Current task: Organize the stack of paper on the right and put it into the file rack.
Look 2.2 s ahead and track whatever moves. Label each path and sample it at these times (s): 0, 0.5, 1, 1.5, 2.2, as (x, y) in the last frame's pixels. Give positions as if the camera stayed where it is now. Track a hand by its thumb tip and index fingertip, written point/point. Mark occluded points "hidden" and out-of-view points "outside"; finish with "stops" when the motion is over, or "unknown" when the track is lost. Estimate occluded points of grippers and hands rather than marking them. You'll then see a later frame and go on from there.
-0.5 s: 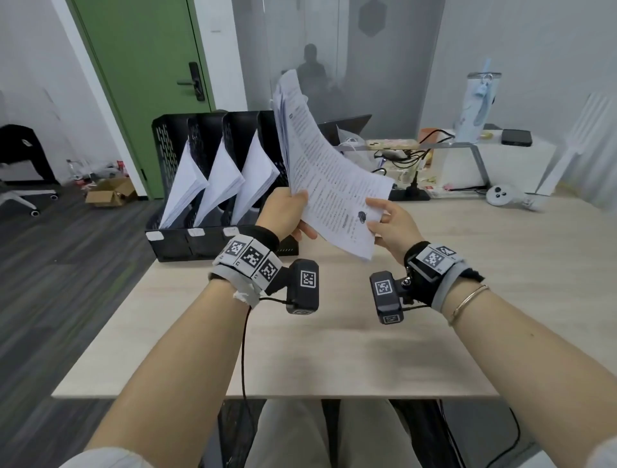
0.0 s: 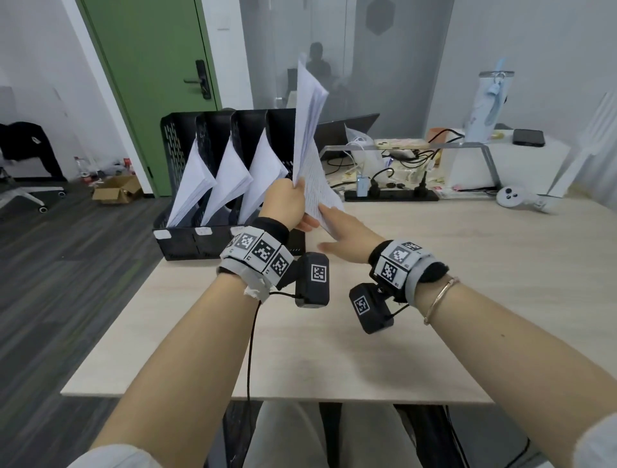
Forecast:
stack of printed white paper: (311, 154) (265, 120) (280, 107) (301, 129) (302, 147)
left hand: (298, 174)/(299, 186) (265, 150)/(272, 168) (268, 137)/(269, 149) (281, 164)/(280, 166) (289, 181)/(281, 183)
right hand: (315, 242)/(320, 203) (286, 207)/(277, 190) (274, 223)/(285, 200) (294, 236)/(290, 216) (325, 143)/(320, 133)

